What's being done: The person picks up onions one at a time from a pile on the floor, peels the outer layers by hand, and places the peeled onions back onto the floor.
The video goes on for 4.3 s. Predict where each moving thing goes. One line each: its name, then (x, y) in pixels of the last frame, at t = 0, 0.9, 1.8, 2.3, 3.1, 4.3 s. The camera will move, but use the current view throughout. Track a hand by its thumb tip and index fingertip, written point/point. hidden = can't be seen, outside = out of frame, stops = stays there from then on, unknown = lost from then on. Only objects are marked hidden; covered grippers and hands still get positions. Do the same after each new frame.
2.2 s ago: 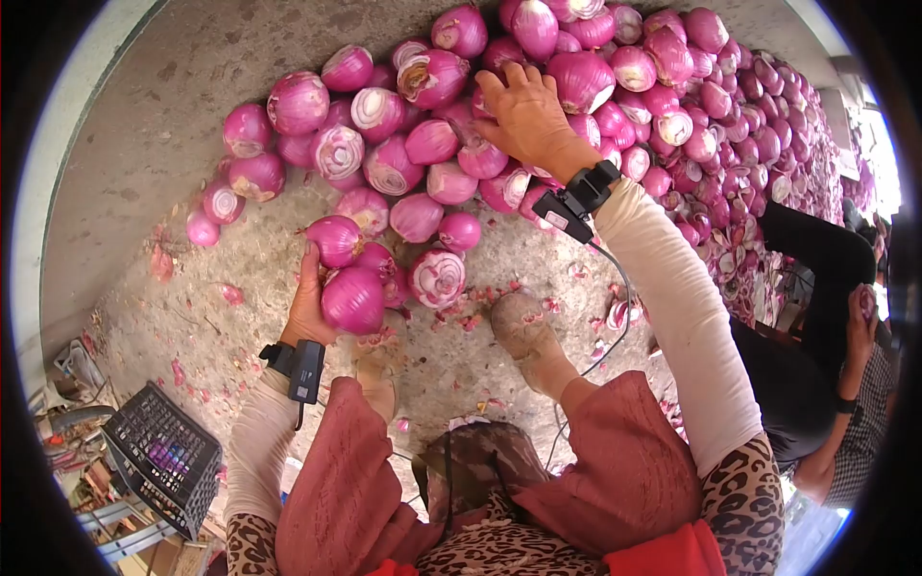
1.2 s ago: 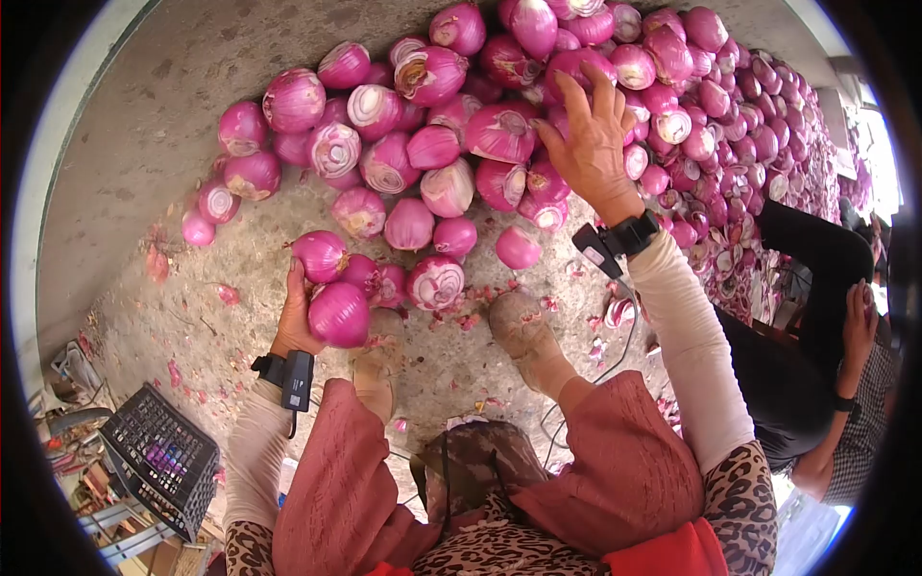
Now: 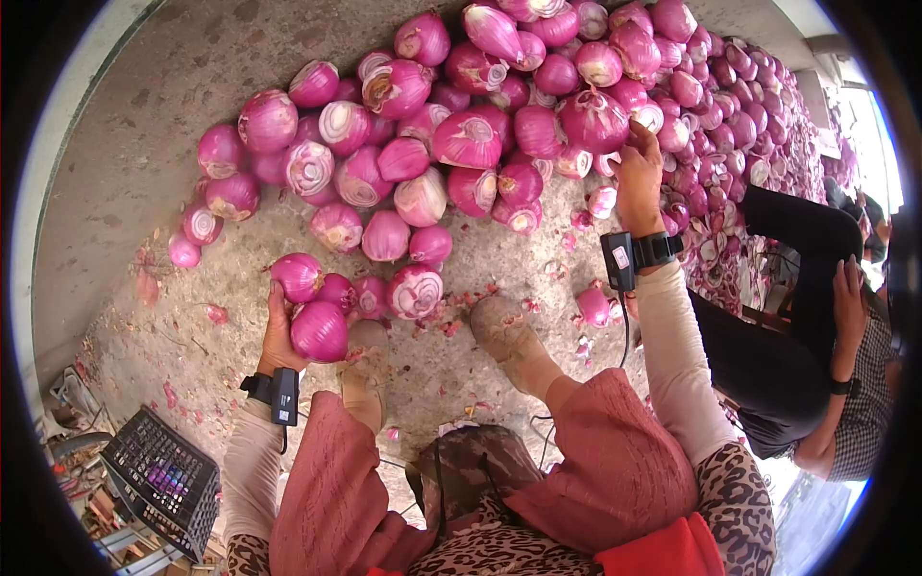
round red onion with a short tip: (295, 276) (301, 274) (311, 281) (312, 281) (346, 283) (237, 408)
smooth round red onion: (318, 331) (322, 334) (330, 343) (329, 342) (357, 353) (263, 445)
large red onion with a white cut end: (594, 121) (561, 84) (553, 76) (532, 127) (521, 84) (521, 84)
left hand: (270, 275)/(316, 268) (269, 273)/(325, 268) (274, 279)/(333, 275) (271, 278)/(335, 276) (305, 279)/(364, 272) (217, 411)/(244, 398)
right hand: (622, 141)/(626, 120) (578, 103)/(592, 87) (545, 85)/(577, 48) (585, 103)/(501, 108) (387, 296)/(377, 229) (404, 315)/(391, 304)

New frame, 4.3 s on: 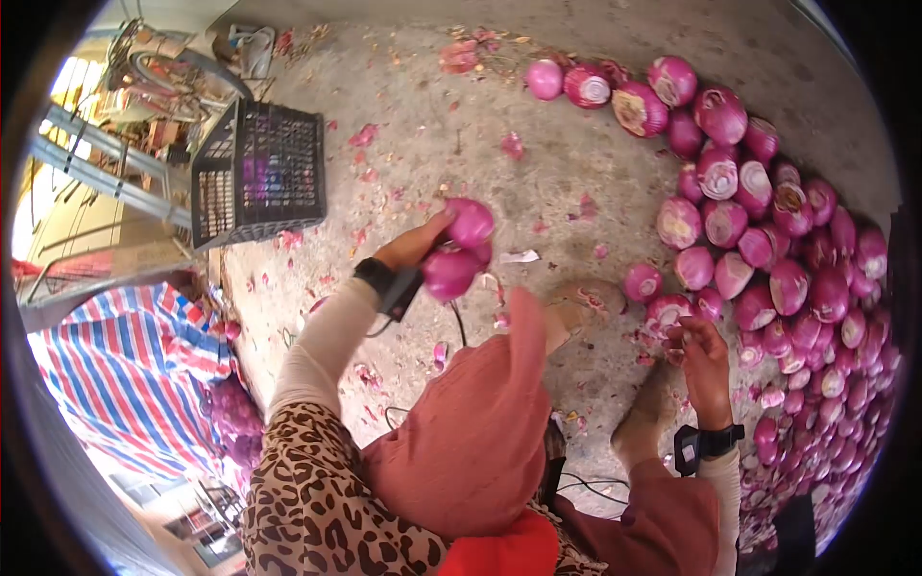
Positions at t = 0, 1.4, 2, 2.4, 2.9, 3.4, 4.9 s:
large oval red onion: (788, 285) (788, 285) (788, 285) (788, 285) (788, 285) (788, 285) (753, 281)
left hand: (453, 205)/(476, 224) (387, 450)/(387, 440) (411, 425)/(416, 425) (401, 392)/(404, 389) (633, 241)/(644, 221) (655, 328)/(687, 323) (659, 315)/(687, 300)
right hand: (685, 334)/(682, 317) (679, 361)/(678, 347) (670, 391)/(669, 383) (668, 393)/(667, 396) (672, 394)/(669, 395) (717, 342)/(734, 313) (789, 276)/(797, 267)

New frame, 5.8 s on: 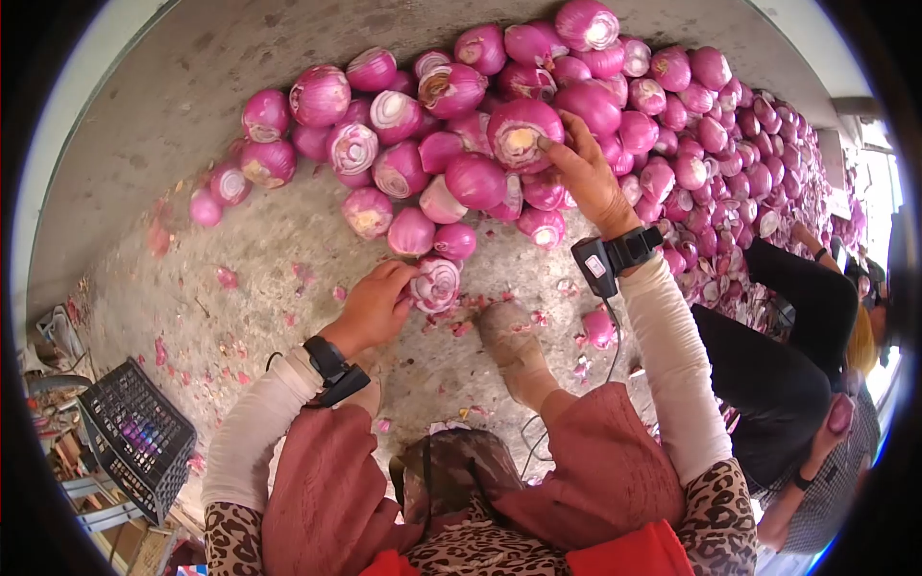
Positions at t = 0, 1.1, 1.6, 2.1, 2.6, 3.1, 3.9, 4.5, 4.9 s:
large red onion with a white cut end: (588, 109) (571, 103) (610, 141) (586, 177) (653, 92) stops
elongated red onion: (529, 45) (529, 45) (529, 45) (529, 45) (529, 45) (529, 45) (533, 68) (431, 269) (437, 300)
left hand: (407, 298)/(418, 269) (407, 299)/(421, 269) (405, 301)/(421, 270) (404, 300)/(421, 270) (403, 300)/(419, 269) (399, 300)/(409, 270) (385, 295)/(387, 254) (434, 294)/(431, 241) (409, 302)/(441, 268)
right hand: (546, 139)/(548, 111) (551, 119)/(596, 73) (662, 134)/(616, 117) (631, 159)/(581, 146) (695, 138)/(659, 120) (540, 198)/(537, 181) (558, 64)/(560, 79) (511, 212)/(492, 224) (477, 277)/(473, 259)

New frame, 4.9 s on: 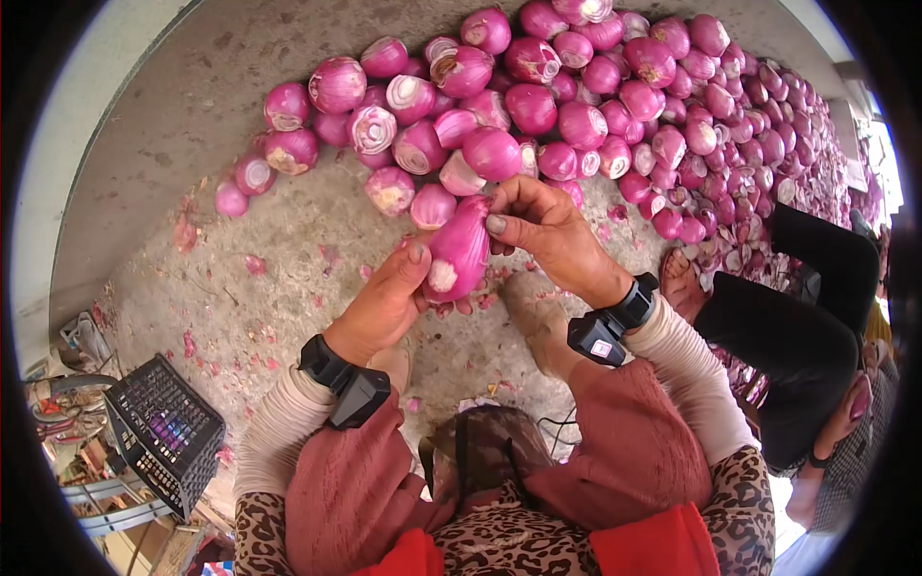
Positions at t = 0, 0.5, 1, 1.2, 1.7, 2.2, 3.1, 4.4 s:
elongated red onion: (457, 252) (470, 293) (429, 252) (431, 244) (440, 254) (446, 256) (458, 262) (462, 258)
left hand: (429, 248)/(460, 225) (449, 282)/(477, 260) (383, 233)/(444, 239) (387, 236)/(436, 243) (403, 251)/(404, 251) (410, 259)/(416, 256) (418, 262)/(423, 267) (358, 261)/(358, 251)
right hand: (493, 223)/(489, 208) (503, 258)/(511, 253) (452, 264)/(441, 206) (429, 292)/(425, 218) (444, 287)/(436, 215) (463, 276)/(444, 223) (470, 289)/(456, 231) (481, 246)/(456, 235)

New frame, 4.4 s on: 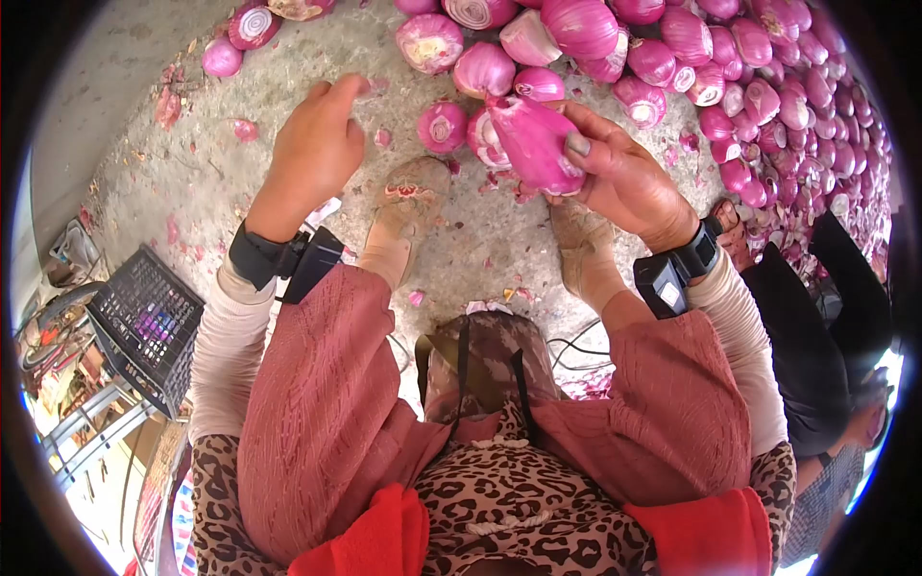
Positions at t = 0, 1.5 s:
left hand: (377, 125)/(379, 112) (449, 119)/(464, 109)

